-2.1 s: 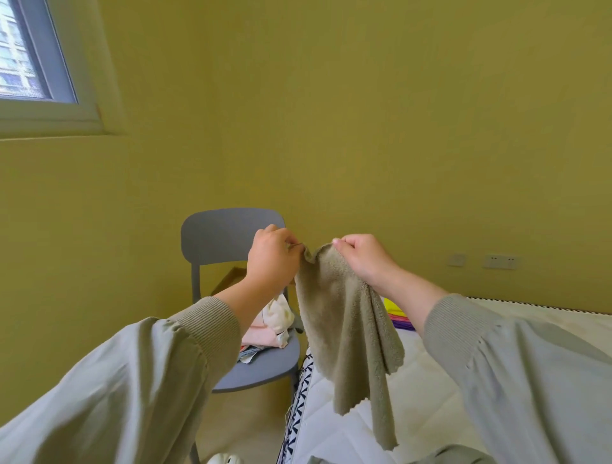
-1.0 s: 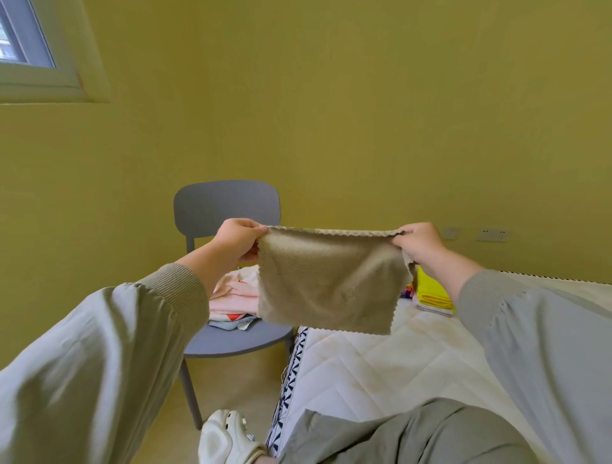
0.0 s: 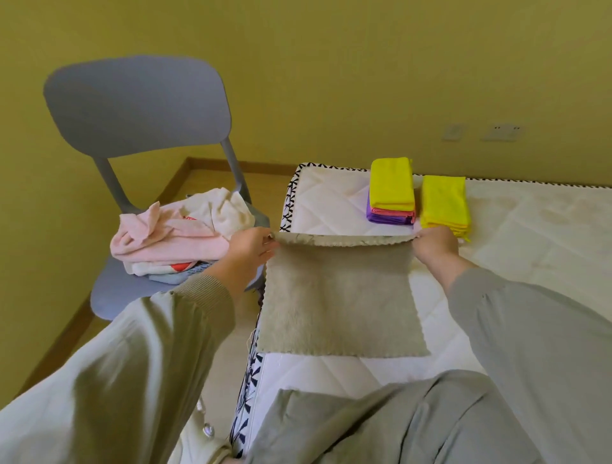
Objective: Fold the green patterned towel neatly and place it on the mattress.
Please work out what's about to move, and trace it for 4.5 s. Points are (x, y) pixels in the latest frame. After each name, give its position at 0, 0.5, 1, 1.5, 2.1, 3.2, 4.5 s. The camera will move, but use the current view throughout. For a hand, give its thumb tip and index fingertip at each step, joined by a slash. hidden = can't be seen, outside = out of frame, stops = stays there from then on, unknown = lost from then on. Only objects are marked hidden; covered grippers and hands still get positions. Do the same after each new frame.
green floral patterned towel: (341, 295) (343, 284) (342, 300) (341, 305) (342, 309) stops
left hand: (269, 236)/(274, 236) (273, 225)/(276, 222) (270, 291)/(270, 289) (265, 318)/(261, 303) (261, 324)/(262, 302) (297, 298)/(301, 277) (305, 299)/(295, 273)
right hand: (418, 242)/(418, 236) (419, 221)/(418, 217) (411, 298)/(410, 299) (415, 323)/(416, 323) (421, 328)/(420, 328) (373, 285)/(380, 260) (394, 290)/(407, 295)

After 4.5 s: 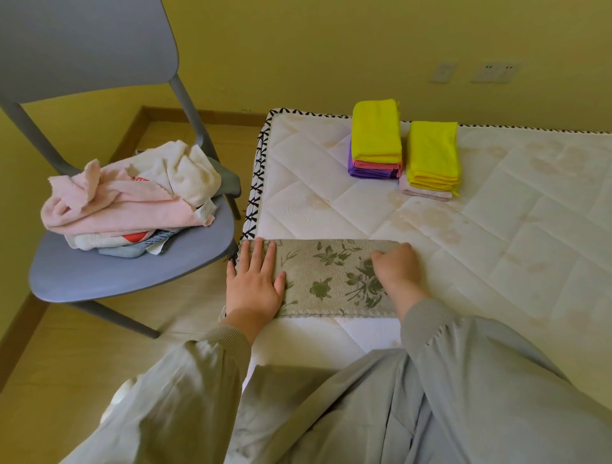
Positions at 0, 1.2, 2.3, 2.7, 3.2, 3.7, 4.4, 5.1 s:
green floral patterned towel: (320, 277) (312, 282) (300, 270) (299, 271) (301, 286) stops
left hand: (282, 268)/(270, 239) (320, 245)/(318, 250) (245, 188)/(236, 198) (252, 212)/(263, 217) (250, 205)/(257, 221) (260, 247)/(261, 232) (262, 251)/(256, 218) (262, 246)/(256, 219)
right hand: (378, 252)/(392, 256) (324, 243)/(334, 244) (333, 165)/(332, 162) (335, 195)/(359, 205) (323, 206)/(314, 213) (317, 242)/(311, 232) (320, 242)/(313, 239) (319, 241)/(322, 212)

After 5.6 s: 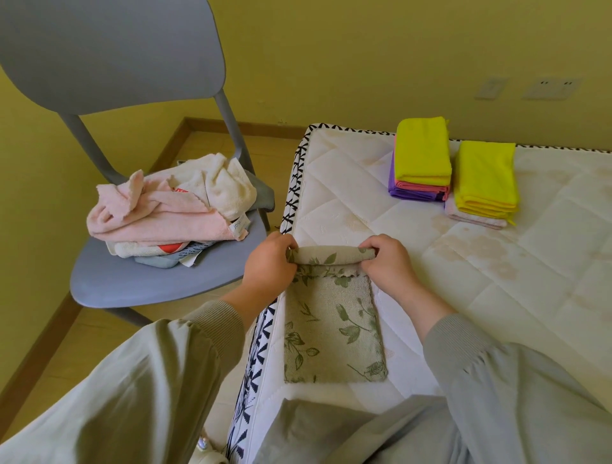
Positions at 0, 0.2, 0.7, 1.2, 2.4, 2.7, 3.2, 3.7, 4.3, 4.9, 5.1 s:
green floral patterned towel: (332, 314) (333, 319) (331, 325) (331, 324) (335, 306) (340, 311) (336, 308) (344, 285) (382, 248) (453, 236) (466, 235)
left hand: (285, 265)/(295, 249) (284, 274)/(293, 262) (292, 288)/(293, 294) (300, 303)/(295, 290) (298, 323)/(298, 305) (316, 296)/(317, 290) (325, 307)/(318, 278) (317, 282)/(315, 278) (354, 244)/(348, 235) (426, 232)/(414, 213) (443, 233)/(431, 212)
right hand: (366, 263)/(355, 250) (368, 275)/(360, 269) (343, 290)/(357, 296) (346, 307)/(352, 284) (369, 311)/(362, 300) (355, 288)/(366, 297) (344, 309)/(359, 283) (365, 278)/(358, 276) (406, 242)/(407, 242) (485, 239)/(477, 235) (502, 241)/(514, 237)

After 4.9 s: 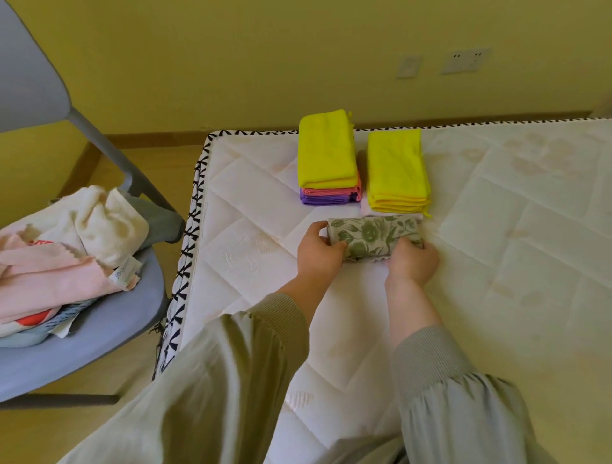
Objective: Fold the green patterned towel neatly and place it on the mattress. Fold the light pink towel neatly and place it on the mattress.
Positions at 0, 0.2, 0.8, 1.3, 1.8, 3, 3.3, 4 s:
green floral patterned towel: (374, 237) (387, 234) (395, 234) (386, 239) stops
light pink towel: (43, 282) (43, 282) (43, 282) (43, 282) (43, 282) outside outside hidden
left hand: (342, 241)/(329, 221) (359, 239)/(347, 216) (321, 249)/(324, 241) (171, 284)/(189, 271) (31, 319)/(54, 296) unknown
right hand: (402, 238)/(395, 234) (419, 238)/(432, 230) (367, 237)/(385, 222) (249, 259)/(262, 232) (117, 276)/(127, 248) unknown

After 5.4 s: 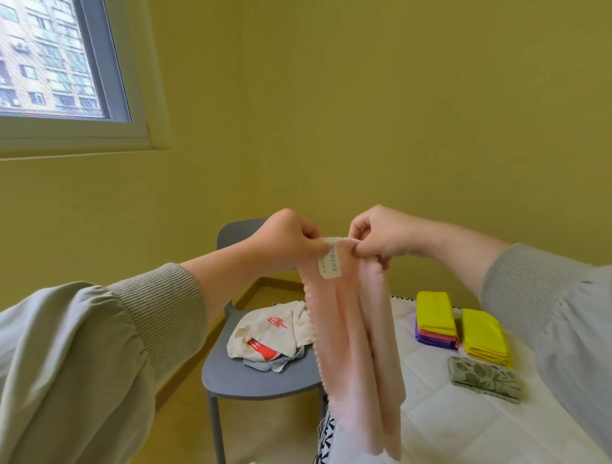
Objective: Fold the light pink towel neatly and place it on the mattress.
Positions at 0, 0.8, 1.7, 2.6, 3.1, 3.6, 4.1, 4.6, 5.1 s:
light pink towel: (356, 340) (326, 298) (379, 377) (372, 368) (376, 393) (378, 397) (376, 399) (382, 400) (382, 400)
left hand: (330, 244)/(320, 257) (259, 212)/(263, 219) (306, 289)/(310, 294) (319, 299)/(315, 301) (315, 389)/(307, 386) (312, 420)/(299, 406) (352, 401)/(345, 383) (376, 415)/(369, 390) (393, 439)/(385, 420)
right hand: (361, 251)/(354, 251) (417, 252)/(415, 260) (454, 310)/(463, 311) (427, 302)/(421, 306) (444, 402)/(446, 396) (459, 418)/(460, 417) (435, 408)/(441, 415) (460, 418)/(463, 413) (443, 412)/(453, 416)

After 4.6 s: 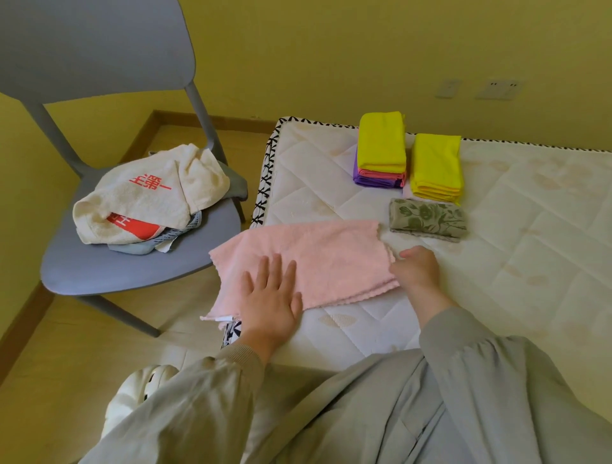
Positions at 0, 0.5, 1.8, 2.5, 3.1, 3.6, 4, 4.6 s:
light pink towel: (306, 265) (306, 266) (312, 266) (310, 267) (344, 262) stops
left hand: (297, 288)/(290, 257) (317, 309)/(310, 287) (309, 259)/(301, 231) (306, 258)/(301, 230) (328, 263)/(324, 235) (289, 277)/(278, 248) (241, 271)/(250, 263) (262, 292)/(250, 304)
right hand: (396, 270)/(399, 261) (377, 265)/(388, 272) (364, 240)/(375, 210) (375, 242)/(377, 251) (379, 243)/(389, 204) (355, 256)/(370, 234) (397, 261)/(414, 253) (432, 280)/(437, 282)

